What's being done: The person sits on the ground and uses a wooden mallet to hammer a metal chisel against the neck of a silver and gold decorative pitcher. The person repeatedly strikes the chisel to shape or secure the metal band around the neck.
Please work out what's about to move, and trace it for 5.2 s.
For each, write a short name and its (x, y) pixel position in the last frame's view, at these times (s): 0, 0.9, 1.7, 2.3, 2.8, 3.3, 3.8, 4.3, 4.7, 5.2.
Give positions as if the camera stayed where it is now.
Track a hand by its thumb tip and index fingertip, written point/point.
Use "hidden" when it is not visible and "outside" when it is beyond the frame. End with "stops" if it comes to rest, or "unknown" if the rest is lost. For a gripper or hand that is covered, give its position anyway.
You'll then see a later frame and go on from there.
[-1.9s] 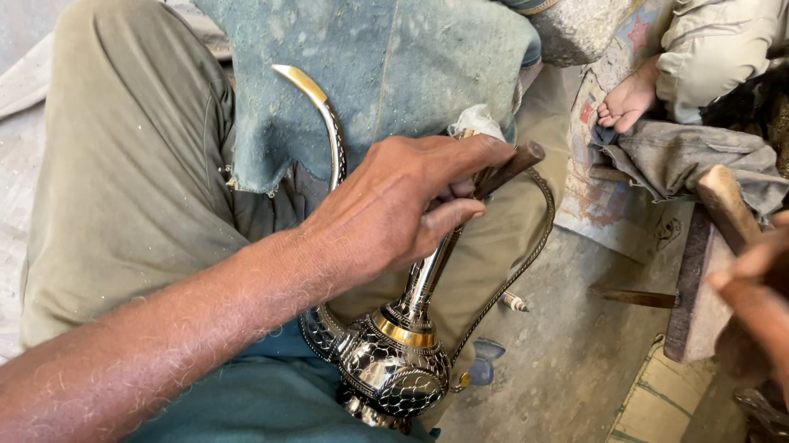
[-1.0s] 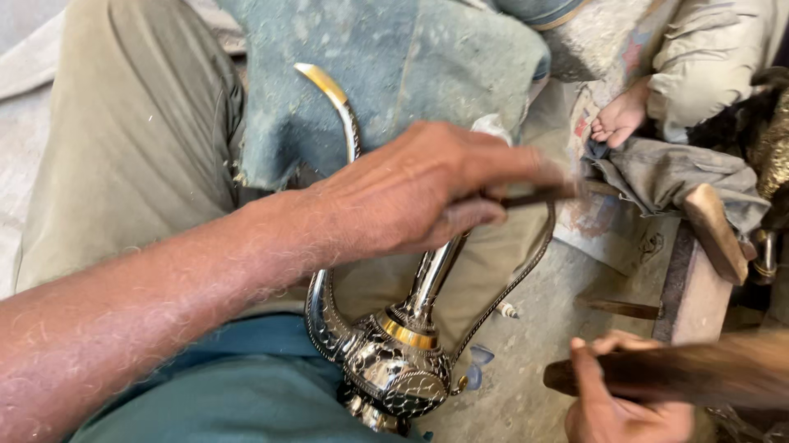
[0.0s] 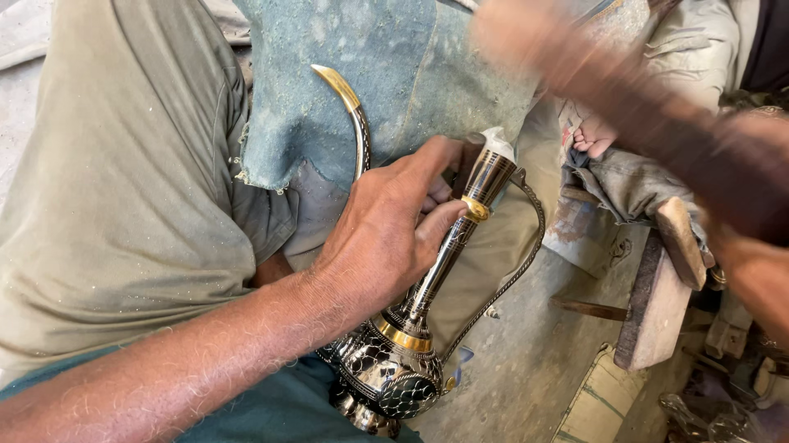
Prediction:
silver and gold pitcher: (404, 329) (404, 329) (404, 329) (404, 329) (404, 329) (336, 271) (246, 244) (250, 308) (247, 330) (243, 277)
metal chisel: (466, 166) (453, 167) (533, 237) (538, 266) (366, 206) (186, 144) (111, 164) (116, 199) (121, 232) (126, 207)
wooden mallet stick: (641, 111) (615, 122) (655, 317) (627, 362) (490, 340) (348, 308) (264, 298) (273, 285) (267, 298) (453, 274)
left hand: (465, 211)/(464, 159) (472, 206)/(451, 164) (493, 257)/(564, 218) (536, 251)/(570, 259) (336, 253)/(334, 218) (259, 142)/(267, 129) (135, 156)/(104, 121) (125, 196)/(69, 184) (120, 229)/(62, 208) (122, 221)/(68, 175)
right hand: (691, 249)/(699, 236) (679, 228)/(678, 203) (581, 371)/(603, 353) (537, 373)/(544, 367) (428, 367)/(447, 357) (364, 334)/(385, 309) (306, 340)/(318, 303) (318, 341)/(320, 300) (314, 350)/(318, 309) (399, 316)/(421, 291)

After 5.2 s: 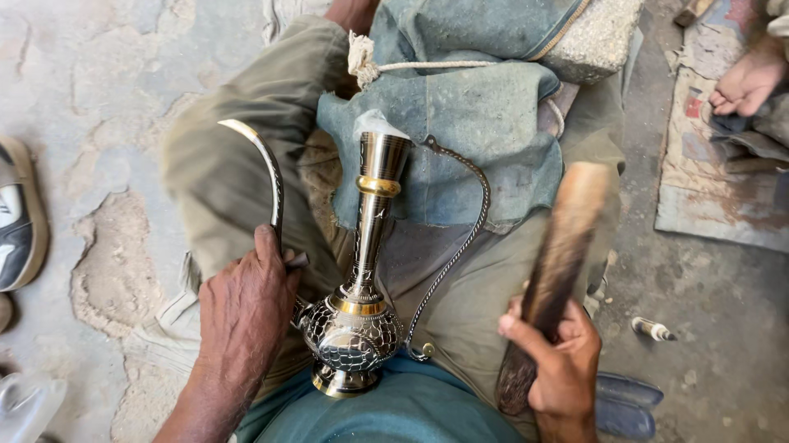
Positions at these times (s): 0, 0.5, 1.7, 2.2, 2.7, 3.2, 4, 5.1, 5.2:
silver and gold pitcher: (360, 295) (362, 293) (360, 297) (355, 298) (363, 275) (359, 289) (312, 339) (313, 313) (313, 313)
metal chisel: (295, 262) (309, 252) (314, 258) (311, 255) (335, 248) (362, 239) (322, 291) (303, 229) (290, 230)
wooden mallet stick: (555, 277) (510, 323) (519, 336) (508, 322) (545, 225) (531, 233) (545, 272) (539, 263) (541, 260)
left hand: (294, 272)/(267, 248) (316, 262)/(290, 238) (319, 263)/(293, 242) (313, 266)/(289, 241) (312, 246)/(292, 224) (383, 243)/(370, 243) (347, 292)/(332, 292) (305, 249)/(306, 225) (301, 244)/(301, 222)
right hand: (507, 326)/(525, 299) (508, 329)/(509, 290) (479, 366)/(495, 320) (463, 361)/(478, 314) (441, 279)/(454, 244) (450, 294)/(458, 262) (511, 306)/(526, 269) (495, 303)/(511, 277) (496, 302)/(511, 276)

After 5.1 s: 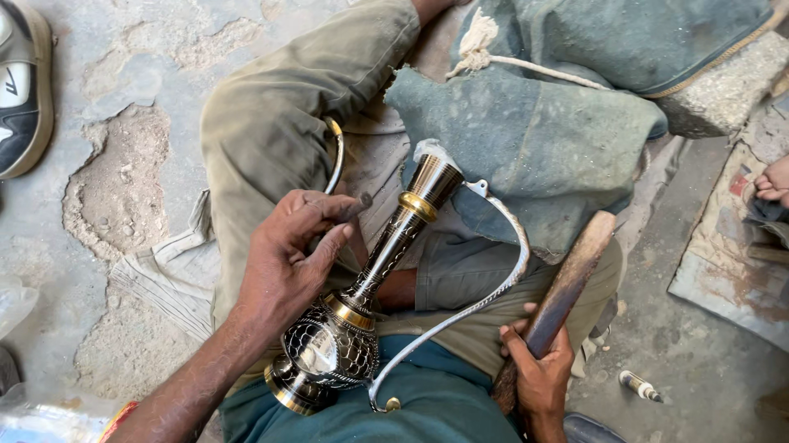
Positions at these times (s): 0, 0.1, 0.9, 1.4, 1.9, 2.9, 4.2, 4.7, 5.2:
metal chisel: (351, 209) (342, 208) (460, 215) (502, 236) (482, 230) (439, 216) (450, 214) (476, 223) (436, 213)
wooden mallet stick: (561, 302) (564, 300) (652, 306) (596, 274) (601, 274) (561, 244) (639, 248) (593, 280) (581, 272)
left hand: (349, 231)/(355, 205) (351, 225)/(355, 202) (439, 233)/(474, 194) (451, 231)/(505, 221) (461, 232)/(481, 228) (421, 246)/(445, 197) (430, 244)/(459, 201) (429, 233)/(482, 206) (423, 244)/(438, 203)
right hand: (506, 329)/(527, 307) (507, 329)/(528, 306) (530, 359)/(565, 323) (572, 369)/(574, 325) (556, 359)/(563, 312) (606, 315)/(601, 268) (572, 372)/(594, 316) (558, 364)/(571, 327) (563, 358)/(580, 284)

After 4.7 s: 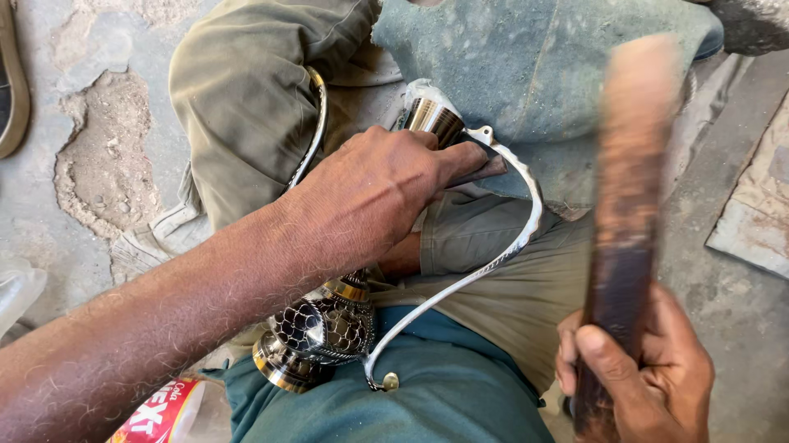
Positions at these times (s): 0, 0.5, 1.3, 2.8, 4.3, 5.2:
metal chisel: (481, 172) (431, 161) (467, 191) (413, 153) (413, 183) (467, 211)
wooden mallet stick: (623, 234) (607, 224) (600, 254) (648, 179) (547, 198) (540, 247)
left hand: (425, 187)/(487, 151) (418, 199)/(433, 149) (422, 194)/(479, 165) (407, 190)/(414, 129) (402, 211)/(409, 165) (422, 225)/(475, 188)
right hand: (579, 328)/(595, 288) (584, 322)/(607, 238) (571, 355)/(581, 297) (596, 314)/(639, 240) (597, 269)/(616, 222) (532, 311)/(554, 284)

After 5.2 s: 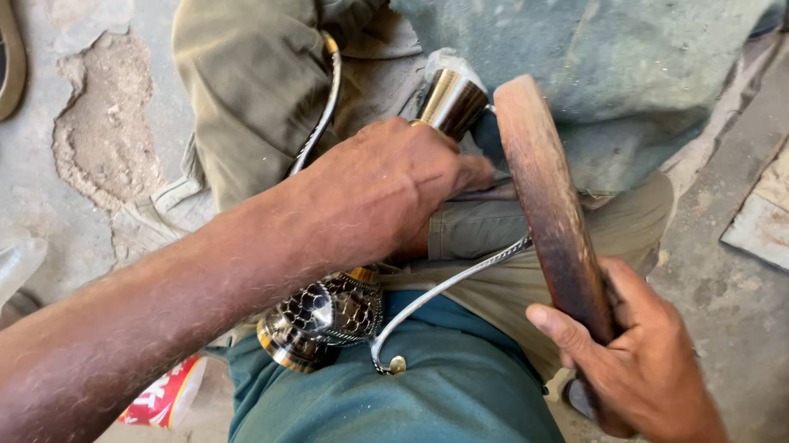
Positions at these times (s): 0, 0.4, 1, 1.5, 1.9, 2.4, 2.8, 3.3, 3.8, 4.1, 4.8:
metal chisel: (487, 193) (469, 140) (454, 133) (428, 127) (400, 136) (390, 150) (389, 157) (389, 176) (382, 168) (286, 112) (394, 135)
wooden mallet stick: (557, 234) (681, 213) (675, 145) (687, 84) (588, 117) (591, 133) (609, 95) (572, 186) (558, 190) (732, 97) (735, 309)
left hand: (439, 206)/(497, 169) (444, 177)/(480, 135) (434, 175)/(467, 110) (420, 176)/(429, 106) (408, 177)/(398, 121) (403, 191)/(376, 174) (404, 194)/(373, 180) (402, 200)/(387, 174) (394, 195)/(379, 171) (329, 141)/(316, 123) (405, 189)/(395, 126)
right hand: (546, 299)/(569, 273) (603, 310)/(606, 274) (629, 260)/(680, 192) (648, 213)/(658, 155) (680, 175)/(643, 110) (692, 209)/(665, 134) (697, 227)/(679, 142) (686, 241)/(688, 133) (724, 245)/(740, 136) (655, 240)/(701, 162) (652, 285)/(704, 219)

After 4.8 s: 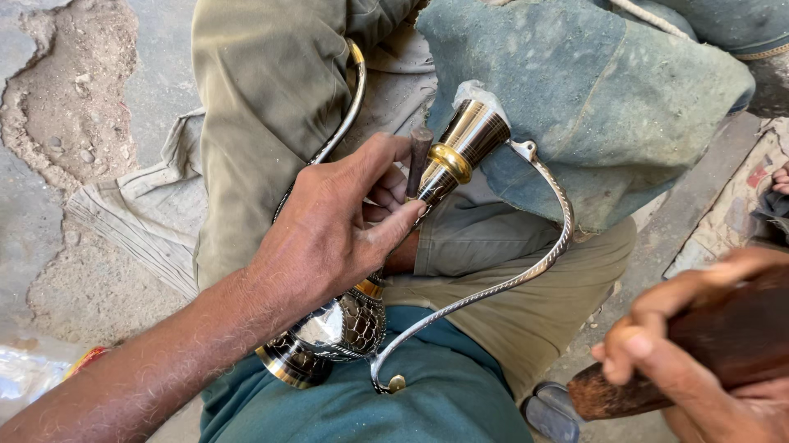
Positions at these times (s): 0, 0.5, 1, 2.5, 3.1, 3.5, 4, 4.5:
metal chisel: (417, 162) (449, 190) (479, 198) (445, 146) (461, 167) (442, 159) (406, 155) (397, 171)
wooden mallet stick: (697, 351) (663, 192) (628, 223) (692, 326) (666, 136) (589, 163) (608, 136) (611, 108)
left hand: (420, 214)/(419, 153) (428, 222)/(447, 168) (431, 227)/(480, 182) (431, 199)/(446, 133) (433, 205)/(468, 148) (422, 208)/(439, 148) (411, 206)/(405, 156) (408, 218)/(377, 200)
right hand: (629, 324)/(677, 272) (604, 307)/(639, 268) (583, 338)/(606, 302) (629, 326)/(675, 282) (635, 261)/(656, 218) (642, 242)/(643, 180) (691, 213)/(696, 191) (715, 213)/(727, 204)

